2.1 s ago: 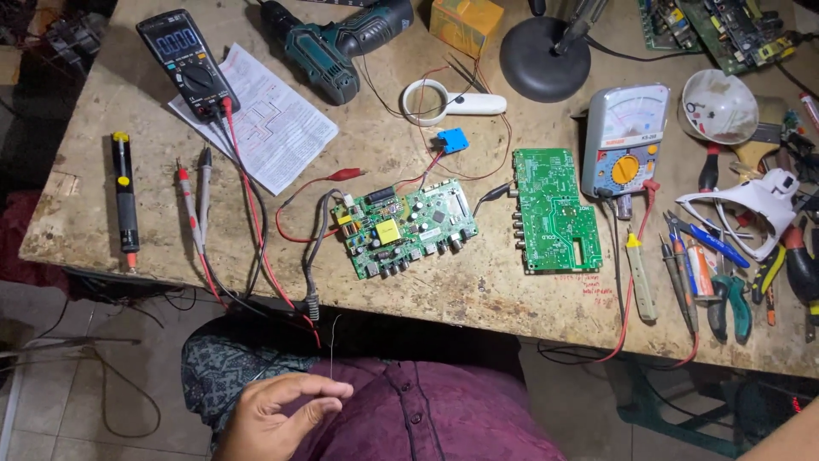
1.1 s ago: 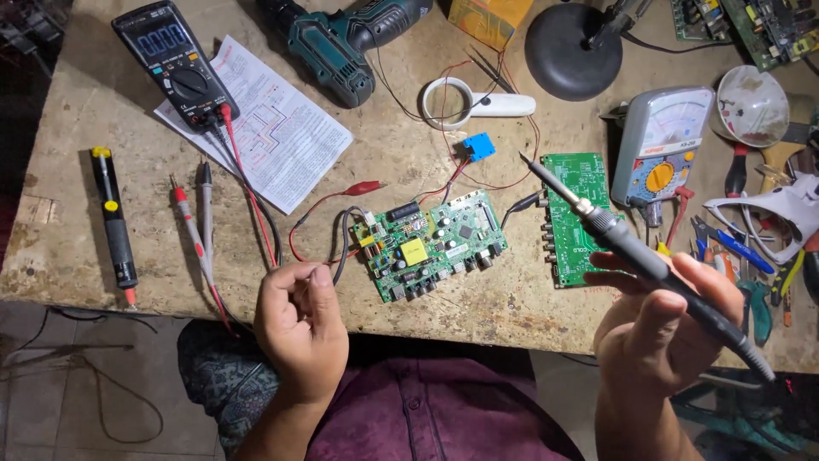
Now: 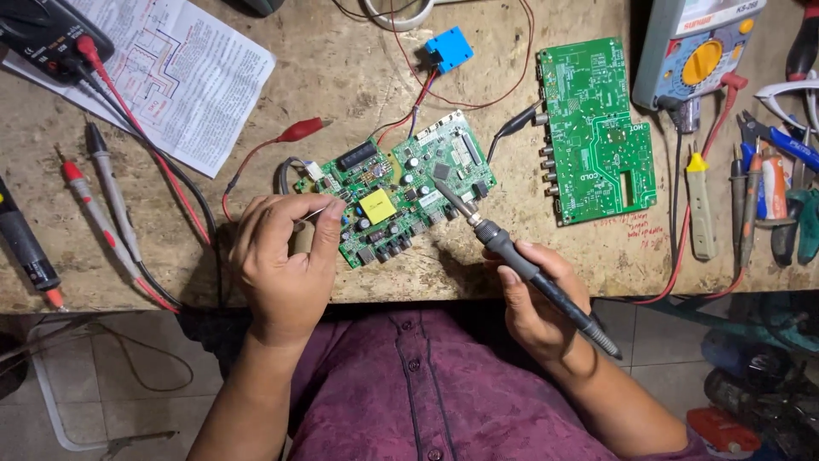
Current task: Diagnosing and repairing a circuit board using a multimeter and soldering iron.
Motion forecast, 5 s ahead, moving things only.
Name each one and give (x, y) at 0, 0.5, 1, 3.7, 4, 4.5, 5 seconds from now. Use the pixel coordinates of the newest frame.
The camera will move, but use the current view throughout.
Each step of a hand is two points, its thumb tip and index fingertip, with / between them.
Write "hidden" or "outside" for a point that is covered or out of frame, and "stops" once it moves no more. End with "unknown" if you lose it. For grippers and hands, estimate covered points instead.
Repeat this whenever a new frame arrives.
soldering iron: (527, 270) (525, 270) (498, 269) outside outside (550, 255) (505, 266)
thin solder wire: (319, 211) (367, 210) (375, 219) hidden hidden (361, 225) (380, 197)
left hand: (340, 196)/(329, 206) (365, 208)/(356, 217) (376, 211)/(372, 218) (374, 252)/(355, 250) (375, 263)/(365, 261) (369, 214)/(357, 223) (377, 199)/(369, 214)
right hand: (501, 270)/(520, 248) (492, 260)/(502, 244) (466, 256)/(477, 241) outside outside (525, 246)/(526, 233) (469, 247)/(480, 236)

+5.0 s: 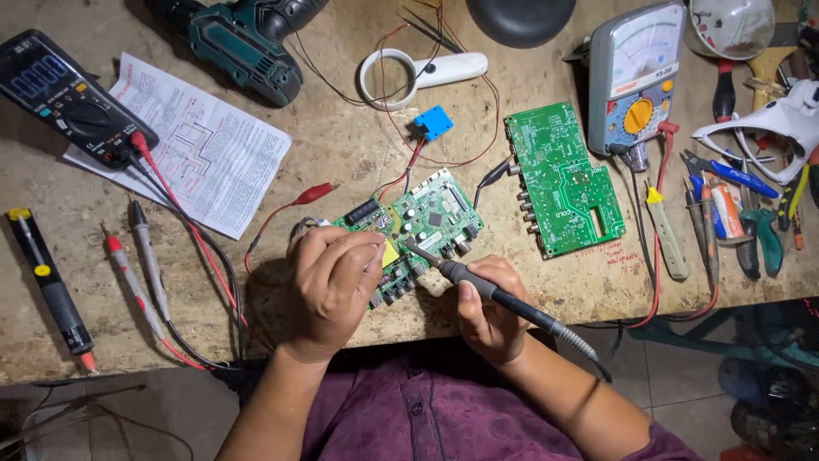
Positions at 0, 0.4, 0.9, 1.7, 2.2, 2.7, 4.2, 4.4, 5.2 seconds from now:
soldering iron: (496, 296) (492, 294) (491, 294) (485, 301) (482, 301) (482, 301) (496, 152) (512, 174) (502, 359)
green circuit board with yellow transformer: (402, 238) (402, 238) (402, 238) (402, 238) (402, 238) (402, 238) (402, 238) (402, 238) (412, 252)
left hand: (380, 244)/(374, 258) (390, 244)/(383, 255) (393, 244)/(386, 253) (391, 242)/(384, 250) (390, 241)/(382, 249) (390, 241)/(386, 249) (374, 240)/(366, 249) (370, 239)/(363, 246) (363, 257)/(356, 257)
right hand: (463, 282)/(471, 272) (455, 280)/(464, 268) (454, 284)/(463, 267) (450, 285)/(458, 270) (449, 286)/(458, 271) (449, 285)/(456, 270) (465, 182)/(459, 167) (458, 192)/(460, 185) (469, 345)/(481, 326)

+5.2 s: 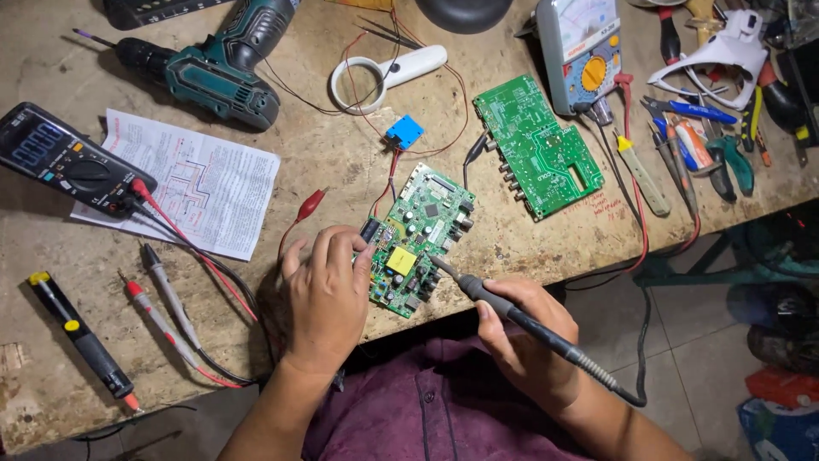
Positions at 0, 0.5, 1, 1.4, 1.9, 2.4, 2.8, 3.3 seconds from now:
soldering iron: (514, 314) (481, 301) (467, 303) (457, 308) (459, 303) stops
left hand: (369, 251)/(363, 253) (377, 238)/(371, 237) (379, 240)/(374, 236) stops
right hand: (482, 308)/(489, 289) (450, 291)/(457, 273) (436, 292)/(444, 277) stops

